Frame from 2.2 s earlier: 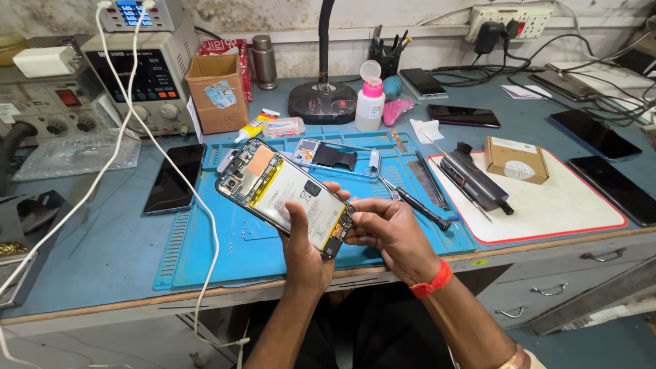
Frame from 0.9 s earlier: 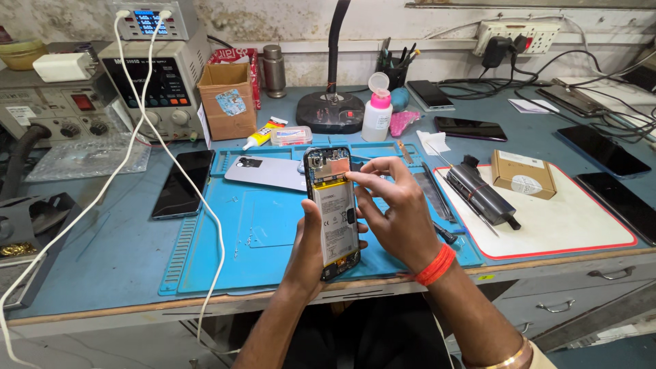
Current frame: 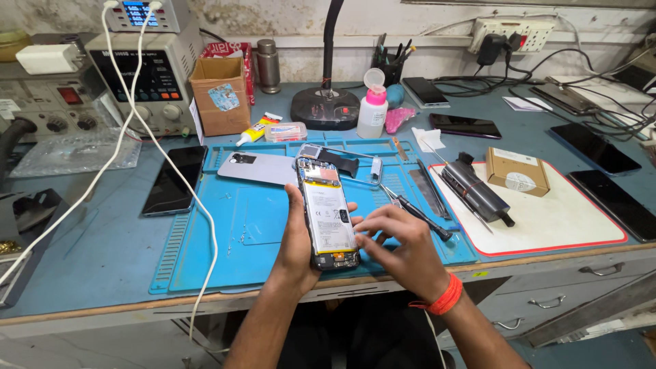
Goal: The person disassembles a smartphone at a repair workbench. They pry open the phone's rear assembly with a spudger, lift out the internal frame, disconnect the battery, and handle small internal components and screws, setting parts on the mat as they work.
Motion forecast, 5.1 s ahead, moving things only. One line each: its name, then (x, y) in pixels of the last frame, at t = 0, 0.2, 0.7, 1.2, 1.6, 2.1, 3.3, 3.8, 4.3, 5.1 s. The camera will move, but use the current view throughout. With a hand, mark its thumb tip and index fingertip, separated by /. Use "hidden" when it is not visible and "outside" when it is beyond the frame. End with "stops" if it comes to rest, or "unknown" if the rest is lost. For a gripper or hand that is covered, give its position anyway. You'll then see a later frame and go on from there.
opened smartphone with exposed battery: (327, 213) (325, 212) (321, 211) (321, 212) (326, 212) (326, 210) (310, 204) stops
metal tweezers: (395, 201) (395, 201) (395, 201) (395, 201) (395, 201) (395, 201) (395, 201) (395, 204) (395, 206) (419, 199)
black precision screwdriver: (420, 215) (420, 215) (420, 215) (420, 215) (420, 215) (420, 215) (405, 206) (414, 212) (424, 217) (424, 217)
left hand: (284, 188)/(337, 184) (287, 189)/(334, 185) (286, 189)/(328, 182) (284, 190)/(328, 184) (284, 188)/(336, 186) (279, 186)/(341, 187) (272, 189)/(315, 179) (262, 190)/(317, 176) stops
right hand: (359, 238)/(357, 228) (348, 256)/(346, 242) (343, 259)/(339, 251) (343, 254)/(340, 239) (332, 248)/(339, 236) (338, 251)/(341, 237) (392, 216)/(400, 209) (370, 214)/(374, 201) (405, 220)/(413, 213) (411, 204)/(410, 186)

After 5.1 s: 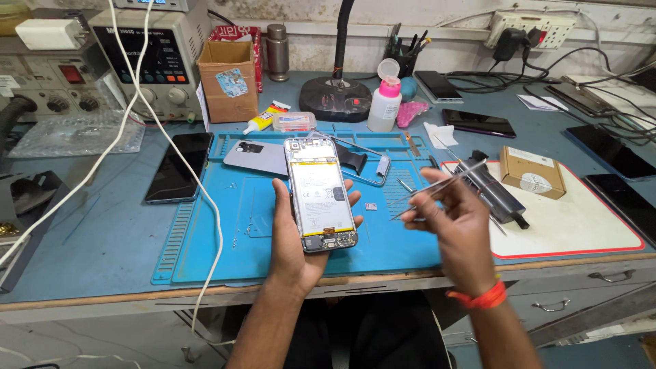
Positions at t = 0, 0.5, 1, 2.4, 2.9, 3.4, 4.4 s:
metal tweezers: (439, 189) (401, 257) (381, 280) (412, 243) (410, 243) (406, 243) (401, 246)
right hand: (422, 197)/(421, 179) (383, 254)/(381, 238) (361, 260)/(361, 246) (399, 237)/(401, 230) (397, 235)/(399, 229) (391, 235)/(394, 228) (394, 244)/(395, 236)

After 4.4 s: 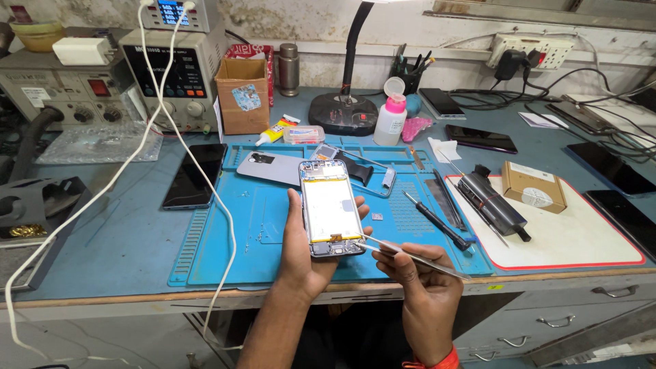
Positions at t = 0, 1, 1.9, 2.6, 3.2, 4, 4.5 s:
metal tweezers: (412, 257) (421, 248) (386, 206) (421, 219) (414, 217) (400, 217) (395, 220)
right hand: (402, 255)/(402, 248) (428, 248)/(419, 239) (357, 230)/(367, 231) (410, 217)/(398, 222) (402, 215)/(393, 222) (406, 204)/(389, 217) (403, 207)/(386, 221)

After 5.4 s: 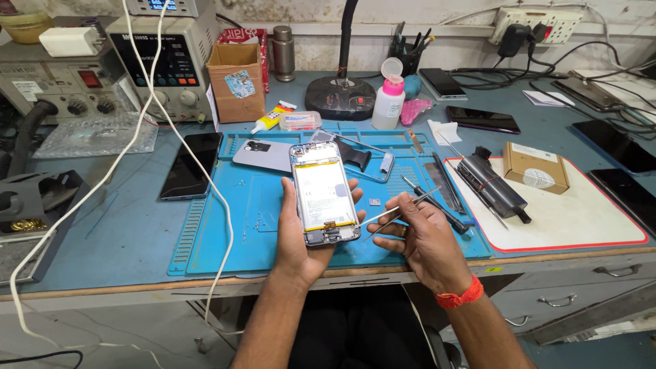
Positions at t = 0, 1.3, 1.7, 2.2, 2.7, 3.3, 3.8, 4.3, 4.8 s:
opened smartphone with exposed battery: (325, 193) (322, 194) (321, 194) (326, 193) (344, 221) stops
metal tweezers: (400, 207) (388, 193) stops
small charging circuit board: hidden hidden hidden (373, 321) (396, 232) (377, 218) (387, 207) (369, 224) (371, 227)
left hand: (281, 181)/(331, 167) (278, 182)/(327, 167) (278, 182)/(327, 167) (285, 183)/(332, 168) (323, 206)/(337, 189) (348, 227)/(312, 184) (366, 278)/(337, 209) (360, 236)/(360, 221) (358, 239)/(358, 225)
right hand: (407, 194)/(389, 209) (360, 349)/(354, 344) (346, 352)/(349, 352) (380, 311)/(371, 286) (409, 238)/(410, 227) (382, 221)/(380, 212) (396, 213)/(393, 204) (385, 227)/(379, 219) (381, 239)/(375, 222)

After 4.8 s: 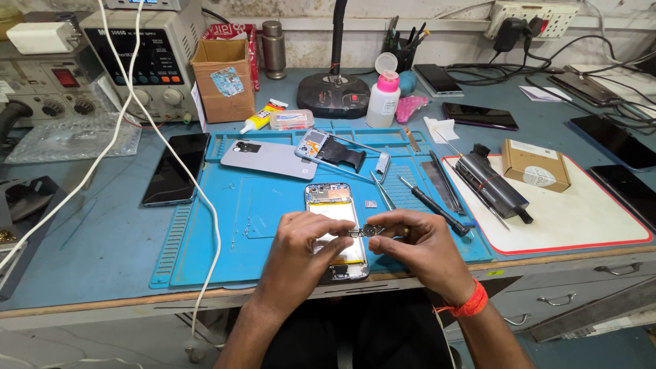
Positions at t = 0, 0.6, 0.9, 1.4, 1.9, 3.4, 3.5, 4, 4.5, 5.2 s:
small charging circuit board: (365, 231) (361, 230) (363, 230) (362, 231) (361, 229) (360, 231) (355, 232) (329, 201) stops
small square metal component: (370, 204) (370, 204) (370, 204) (370, 204) (370, 204) (370, 204) (370, 204) (366, 198) (360, 178) (351, 192)
left hand: (352, 242)/(351, 228) (348, 241)/(349, 226) (349, 242)/(349, 227) (350, 240)/(349, 226) (348, 237)/(346, 228) (352, 247)/(349, 233) (353, 243)/(348, 229) (332, 214)/(331, 184) (335, 204)/(337, 183) (332, 205)/(334, 184)
right hand: (375, 241)/(369, 224) (374, 243)/(370, 221) (375, 243)/(371, 222) (376, 242)/(370, 222) (383, 230)/(371, 224) (374, 236)/(368, 226) (367, 238)/(361, 224) (367, 204)/(368, 194) (366, 190)/(360, 174) (361, 194)/(357, 186)

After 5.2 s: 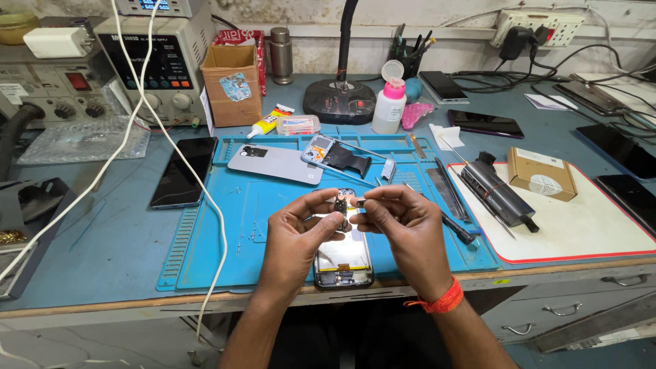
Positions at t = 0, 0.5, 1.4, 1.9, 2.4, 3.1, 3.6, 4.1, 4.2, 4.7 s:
small square metal component: (359, 203) (358, 204) (352, 208) (348, 207) (343, 208) (346, 207) (349, 206) (354, 204) (350, 206) (344, 207)
left hand: (339, 216)/(341, 194) (342, 217)/(343, 196) (344, 219)/(342, 200) (335, 214)/(337, 192) (332, 213)/(335, 192) (335, 215)/(337, 195) (337, 215)/(341, 194) (327, 213)/(331, 187) stops
right hand: (369, 205)/(365, 196) (362, 211)/(364, 200) (363, 219)/(360, 208) (358, 218)/(359, 199) (351, 220)/(350, 199) (351, 217)/(352, 197) (355, 214)/(356, 196) (360, 215)/(361, 195) (358, 218)/(358, 197) (352, 220)/(353, 198)

